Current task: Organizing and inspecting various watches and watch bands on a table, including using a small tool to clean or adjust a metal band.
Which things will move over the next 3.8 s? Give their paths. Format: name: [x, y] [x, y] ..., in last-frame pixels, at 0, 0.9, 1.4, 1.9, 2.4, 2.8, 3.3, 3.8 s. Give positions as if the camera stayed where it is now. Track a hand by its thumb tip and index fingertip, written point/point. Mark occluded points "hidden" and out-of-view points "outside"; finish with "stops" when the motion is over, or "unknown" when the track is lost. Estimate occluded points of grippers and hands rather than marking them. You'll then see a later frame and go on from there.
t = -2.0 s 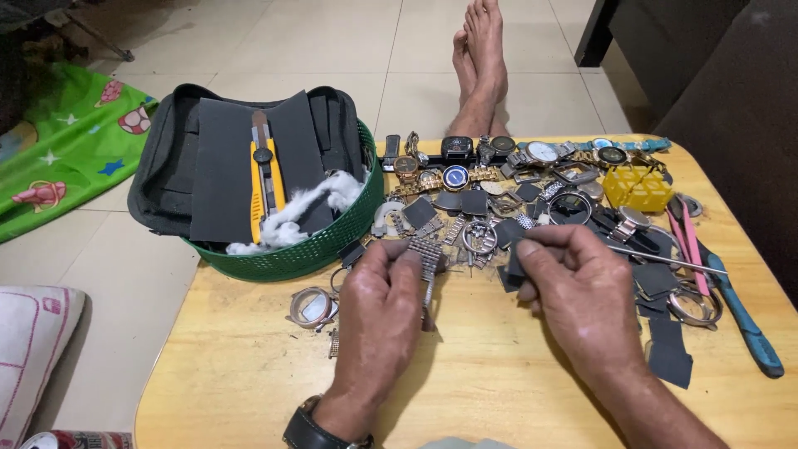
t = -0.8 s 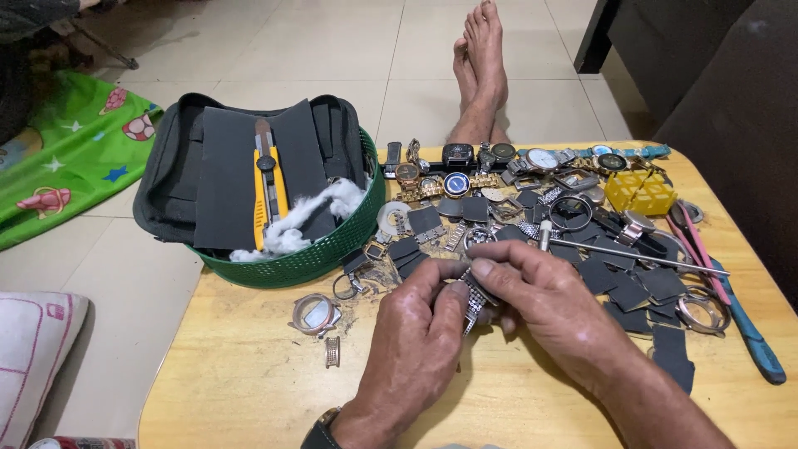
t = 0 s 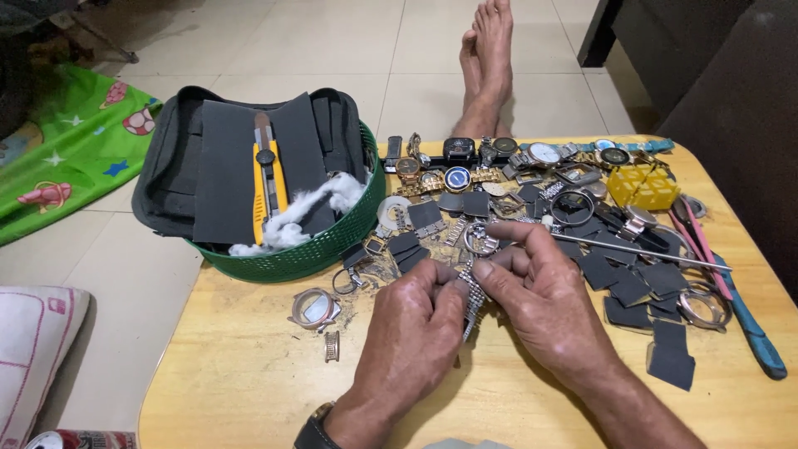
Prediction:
silver metal link watch band: [473, 294] [474, 285] [484, 302] [483, 299] [486, 299] [473, 278] [465, 278] [464, 276]
left hand: [462, 291]/[469, 299] [464, 288]/[470, 282] [472, 292]/[483, 300] [469, 292]/[478, 300] [474, 294]/[481, 301] [462, 285]/[468, 280] [456, 276]/[462, 275] [453, 274]/[460, 271]
right hand: [482, 276]/[487, 232] [488, 273]/[486, 231] [482, 261]/[488, 244] [480, 268]/[490, 229] [481, 254]/[488, 240] [488, 267]/[485, 230] [482, 267]/[486, 227] [477, 272]/[470, 234]

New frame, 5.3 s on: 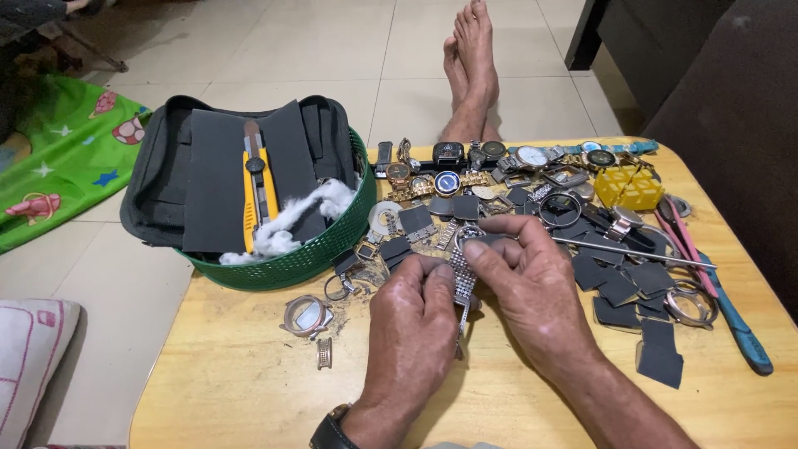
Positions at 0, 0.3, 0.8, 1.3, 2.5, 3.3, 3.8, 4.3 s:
left hand: [449, 277]/[459, 276] [449, 277]/[459, 278] [448, 273]/[456, 276] [451, 275]/[461, 280] [470, 302]/[478, 292] [468, 297]/[478, 280] [463, 289]/[461, 269] [462, 290]/[465, 278]
right hand: [475, 256]/[479, 225] [470, 264]/[476, 231] [462, 273]/[462, 243] [476, 249]/[481, 225] [466, 261]/[468, 242] [476, 244]/[474, 235] [482, 248]/[484, 230] [472, 255]/[482, 227]

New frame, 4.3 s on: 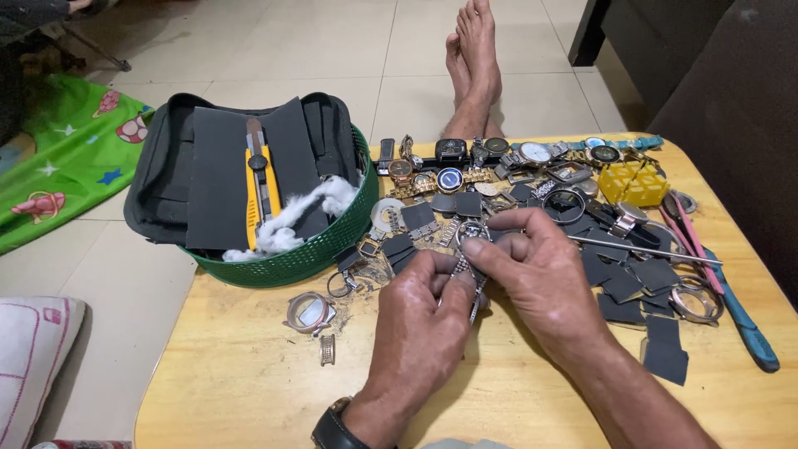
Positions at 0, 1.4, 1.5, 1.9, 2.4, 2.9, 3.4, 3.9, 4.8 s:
silver metal link watch band: [468, 268] [476, 269] [463, 265] [473, 276] [464, 250] [479, 281] [476, 280] [464, 264] [478, 269]
left hand: [467, 285]/[470, 274] [471, 283]/[472, 269] [464, 278]/[465, 266] [470, 285]/[475, 276] [461, 274]/[461, 261] [475, 291]/[483, 284] [479, 287]/[483, 283] [468, 282]/[471, 267] [465, 281]/[472, 277]
right hand: [478, 250]/[487, 222] [483, 241]/[485, 225] [478, 261]/[479, 224] [472, 245]/[477, 227] [481, 262]/[481, 219] [472, 244]/[479, 227] [473, 250]/[479, 226] [471, 256]/[466, 244] [484, 243]/[488, 224]

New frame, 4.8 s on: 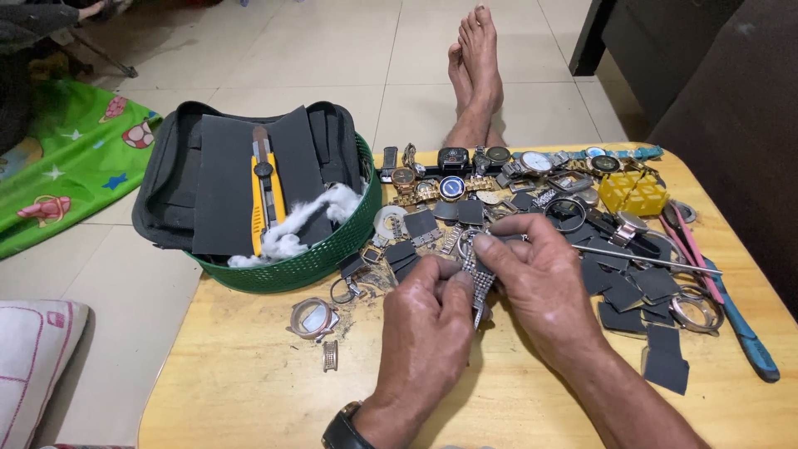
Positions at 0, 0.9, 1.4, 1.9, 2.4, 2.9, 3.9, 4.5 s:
silver metal link watch band: [479, 274] [480, 292] [479, 288] [472, 284] [466, 281] [471, 267] [476, 279] [476, 275]
left hand: [466, 286]/[473, 283] [468, 288]/[479, 286] [489, 309]/[488, 277] [483, 305]/[484, 267] [479, 301]/[480, 266] [473, 296]/[466, 257] [480, 297]/[487, 275] [478, 294]/[487, 271]
right hand: [484, 249]/[489, 230] [472, 254]/[477, 238] [478, 252]/[482, 242] [479, 261]/[462, 237] [475, 263]/[478, 223] [487, 246]/[490, 222] [476, 247]/[481, 227] [470, 242]/[473, 227]

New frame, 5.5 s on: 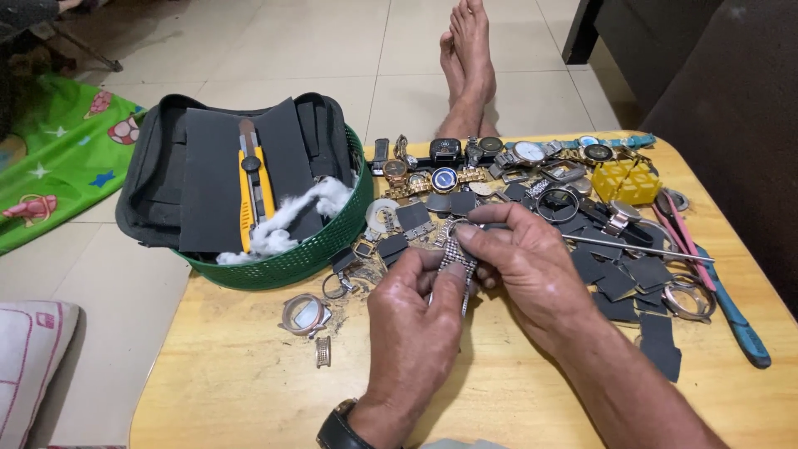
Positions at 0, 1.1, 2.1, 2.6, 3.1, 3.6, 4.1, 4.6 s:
silver metal link watch band: [458, 257] [454, 265] [460, 270] [451, 260] [447, 251] [449, 255] [461, 270] [473, 275]
left hand: [459, 276]/[462, 267] [458, 280]/[461, 270] [467, 280]/[470, 274] [459, 279]/[462, 269] [450, 267]/[452, 262] [453, 274]/[456, 264] [463, 283]/[466, 276] [477, 307]/[476, 270]

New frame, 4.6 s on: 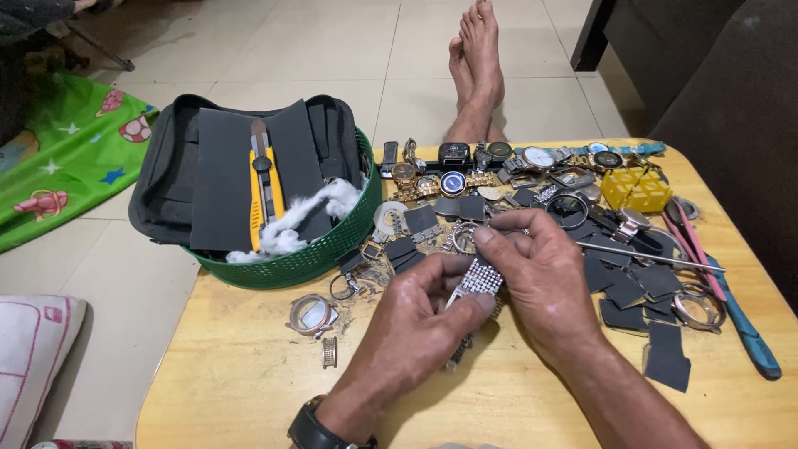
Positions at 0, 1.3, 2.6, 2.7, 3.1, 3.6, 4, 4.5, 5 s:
silver metal link watch band: [480, 279] [466, 287] [465, 280] [467, 281] [473, 283] [459, 274] [471, 279] [466, 271] [463, 278]
left hand: [485, 311]/[484, 274] [467, 292]/[474, 302] [467, 290]/[472, 298] [468, 293]/[468, 303] [471, 294]/[474, 299] [465, 286]/[467, 295] [473, 287]/[477, 296] [469, 281]/[475, 292] [481, 303]/[483, 287]
right hand: [485, 241]/[489, 224] [472, 260]/[465, 237] [476, 262]/[469, 241] [478, 262]/[472, 236] [474, 257]/[461, 245] [473, 270]/[466, 237] [479, 257]/[480, 244] [484, 255]/[483, 229] [476, 257]/[478, 228]

